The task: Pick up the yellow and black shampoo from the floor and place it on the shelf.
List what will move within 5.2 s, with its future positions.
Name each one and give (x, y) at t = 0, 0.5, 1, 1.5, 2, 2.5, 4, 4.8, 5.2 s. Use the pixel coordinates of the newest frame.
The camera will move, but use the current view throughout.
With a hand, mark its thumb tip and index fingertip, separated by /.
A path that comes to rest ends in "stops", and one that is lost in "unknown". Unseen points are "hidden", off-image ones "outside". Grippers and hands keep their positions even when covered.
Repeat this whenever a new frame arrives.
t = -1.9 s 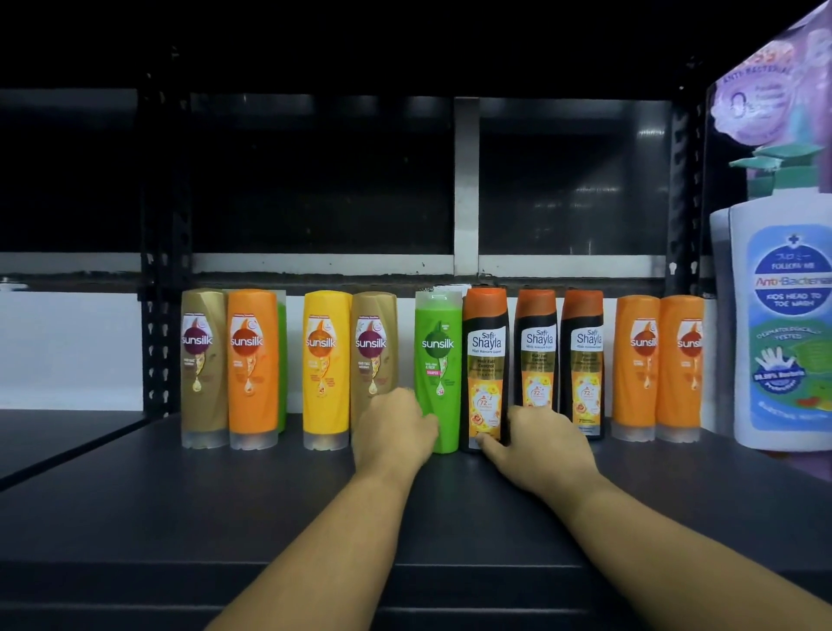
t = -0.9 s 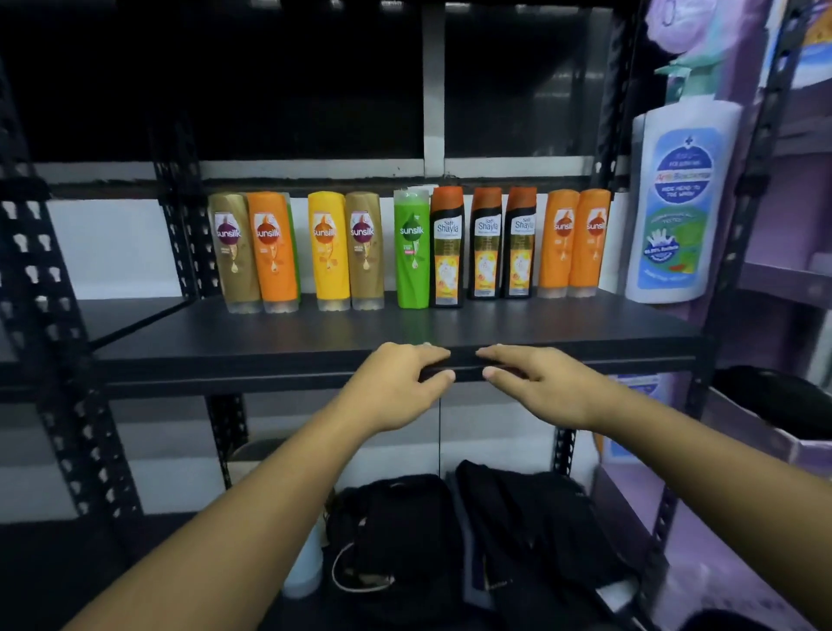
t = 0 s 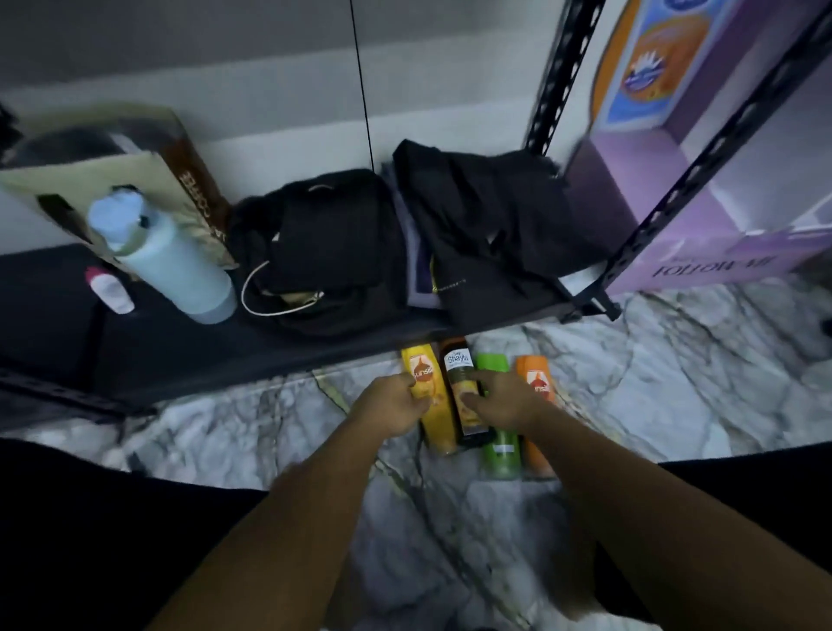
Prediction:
yellow Sunsilk bottle: (430, 398) (432, 400) (418, 422) (417, 409) (405, 419) hidden hidden outside outside
black Safi Shayla bottle with orange cap: (463, 390) (467, 396) (462, 415) (456, 417) (455, 422) hidden hidden outside outside
left hand: (430, 397)/(417, 391) (438, 364)/(410, 360) (428, 392)/(400, 373) (425, 425)/(417, 392) (412, 407)/(400, 370) unknown
right hand: (463, 394)/(466, 373) (443, 357)/(459, 354) (440, 391)/(452, 372) (447, 436)/(458, 401) (442, 422)/(462, 385) unknown

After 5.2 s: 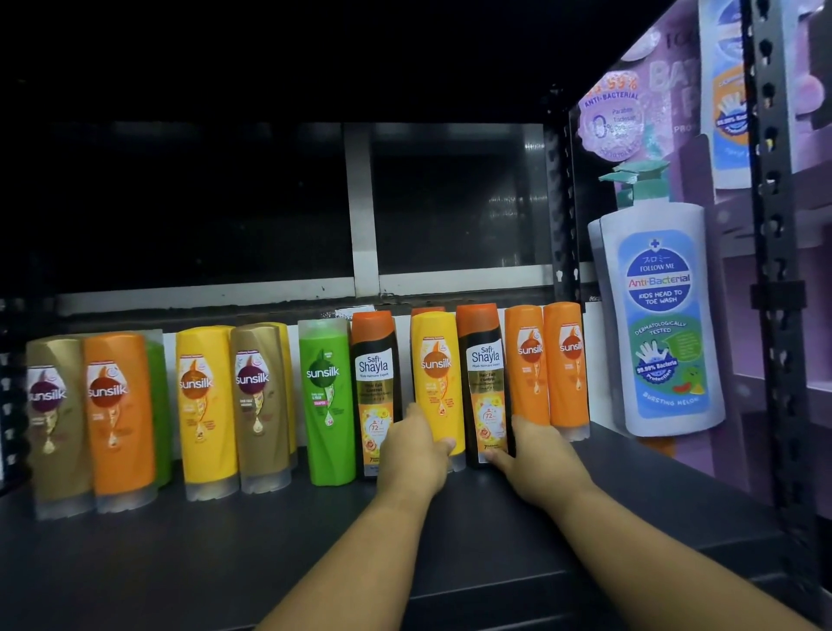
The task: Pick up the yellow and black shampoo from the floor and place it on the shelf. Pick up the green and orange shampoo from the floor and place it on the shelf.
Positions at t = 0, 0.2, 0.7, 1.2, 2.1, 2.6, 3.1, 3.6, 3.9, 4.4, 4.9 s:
left hand: (450, 436)/(426, 418) (448, 435)/(427, 426) (454, 442)/(434, 455) (501, 489)/(483, 494) outside outside outside outside outside outside outside
right hand: (484, 449)/(500, 428) (483, 449)/(500, 431) (485, 447)/(506, 449) (524, 497)/(529, 502) outside outside outside outside outside outside outside

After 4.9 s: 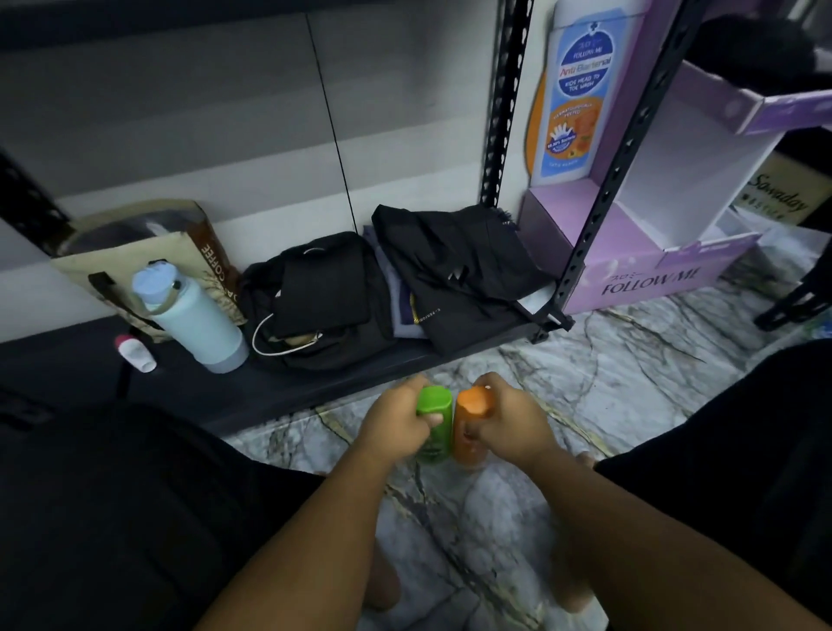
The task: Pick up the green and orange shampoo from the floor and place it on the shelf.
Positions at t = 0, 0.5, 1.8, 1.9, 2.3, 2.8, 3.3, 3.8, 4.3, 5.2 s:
green Sunsilk conditioner bottle: (434, 423) (410, 202) outside outside outside outside outside outside outside outside
orange Sunsilk bottle: (472, 424) (500, 173) outside outside outside outside outside outside outside outside
left hand: (438, 414)/(432, 393) (425, 95)/(405, 53) outside outside outside outside outside outside outside outside
right hand: (470, 423)/(476, 391) (498, 85)/(528, 59) outside outside outside outside outside outside outside outside

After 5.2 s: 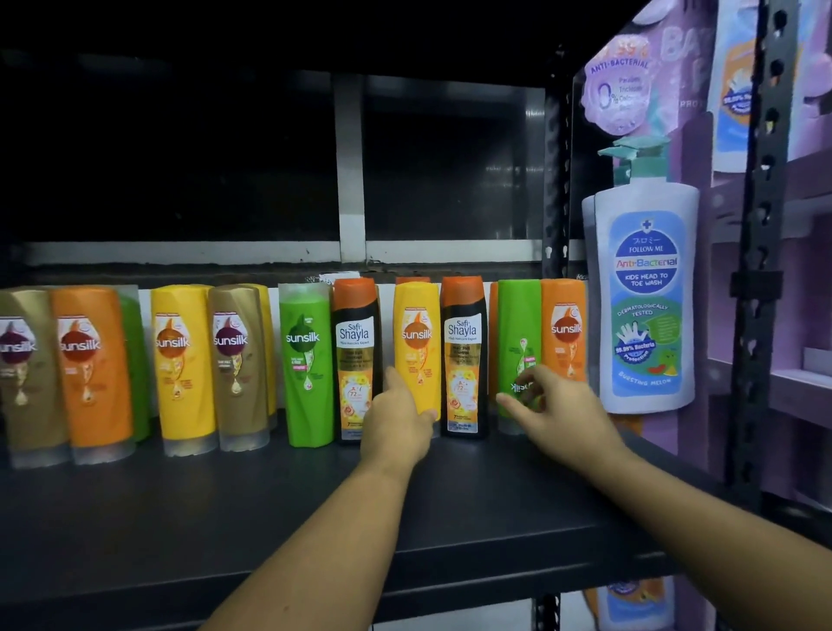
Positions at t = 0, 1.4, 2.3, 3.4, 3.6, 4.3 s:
green Sunsilk shampoo bottle with clear cap: (307, 364) (307, 364) (304, 355) (293, 332) stops
black Safi Shayla bottle with orange cap: (356, 360) (356, 360) (352, 351) (335, 309) stops
left hand: (430, 410)/(398, 377) (199, 539)/(209, 508) (317, 408)/(296, 392) (69, 457)/(151, 431) (100, 467)/(166, 453) (176, 220)/(193, 278)
right hand: (498, 396)/(519, 388) (275, 521)/(306, 484) (359, 411)/(375, 386) (160, 441)/(248, 460) (188, 465)/(276, 461) (342, 206)/(356, 277)

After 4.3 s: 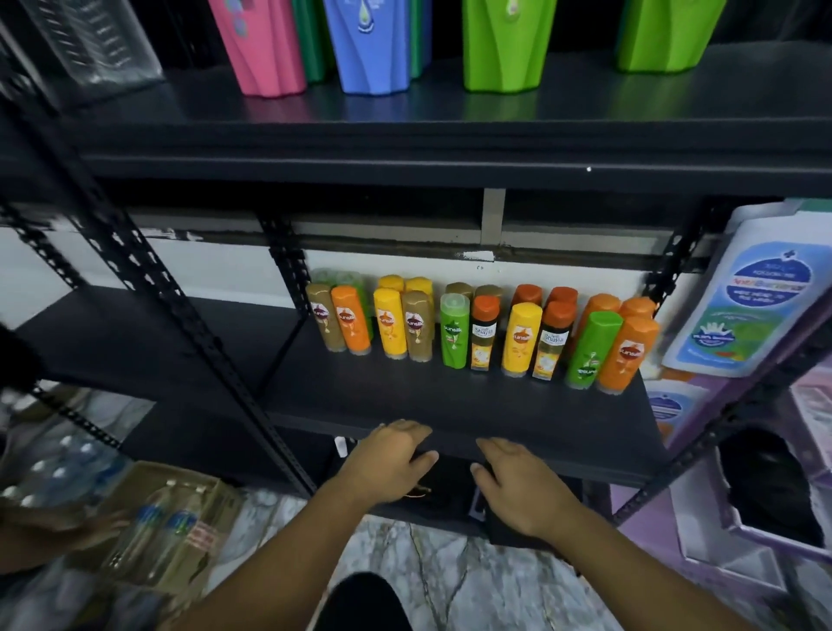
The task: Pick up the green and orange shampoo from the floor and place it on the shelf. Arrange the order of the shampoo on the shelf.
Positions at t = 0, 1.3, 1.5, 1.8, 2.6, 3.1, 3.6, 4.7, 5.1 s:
pink Sunsilk pump bottle: (257, 39) (257, 39) (257, 39) (257, 39) (258, 15) outside outside outside outside
teal Sunsilk pump bottle: (312, 36) (312, 36) (312, 36) (312, 36) (312, 36) (312, 36) (312, 36) (181, 8) outside
left hand: (435, 449)/(429, 422) (210, 63)/(223, 67) (215, 77)/(221, 88) (227, 90)/(234, 83) (258, 50)/(216, 1) (230, 51)/(187, 21) (211, 4)/(185, 15) (196, 38)/(159, 17) (198, 80)/(185, 77)
right hand: (476, 462)/(480, 433) (237, 45)/(285, 57) (243, 82)/(290, 103) (254, 94)/(293, 90) (242, 89)/(289, 80) (240, 86)/(285, 72) (241, 84)/(284, 67) (239, 84)/(286, 71) (245, 87)/(288, 74)

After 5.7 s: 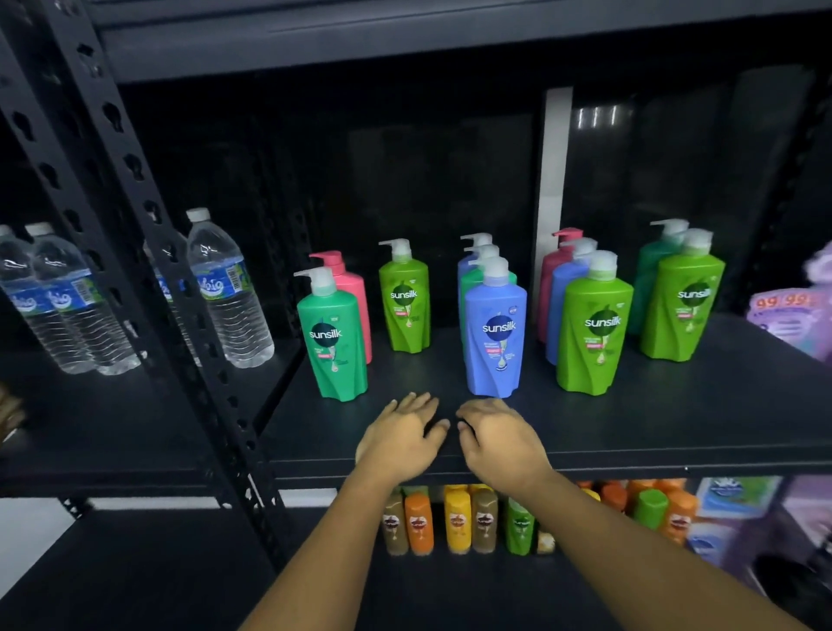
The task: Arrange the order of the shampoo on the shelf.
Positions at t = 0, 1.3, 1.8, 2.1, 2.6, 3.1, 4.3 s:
lime green Sunsilk pump bottle: (594, 332) (494, 374) (410, 362) (402, 344) (406, 320) stops
left hand: (443, 417)/(434, 392) (439, 394)/(437, 391) (418, 399)/(387, 369) (408, 376)/(386, 357) (411, 351)/(391, 337) (407, 356)/(379, 342) (501, 434)/(492, 412)
right hand: (464, 426)/(461, 417) (480, 441)/(511, 392) (423, 426)/(441, 401) (419, 423)/(432, 393) (420, 425)/(431, 391) (419, 422)/(430, 389) (556, 446)/(546, 417)

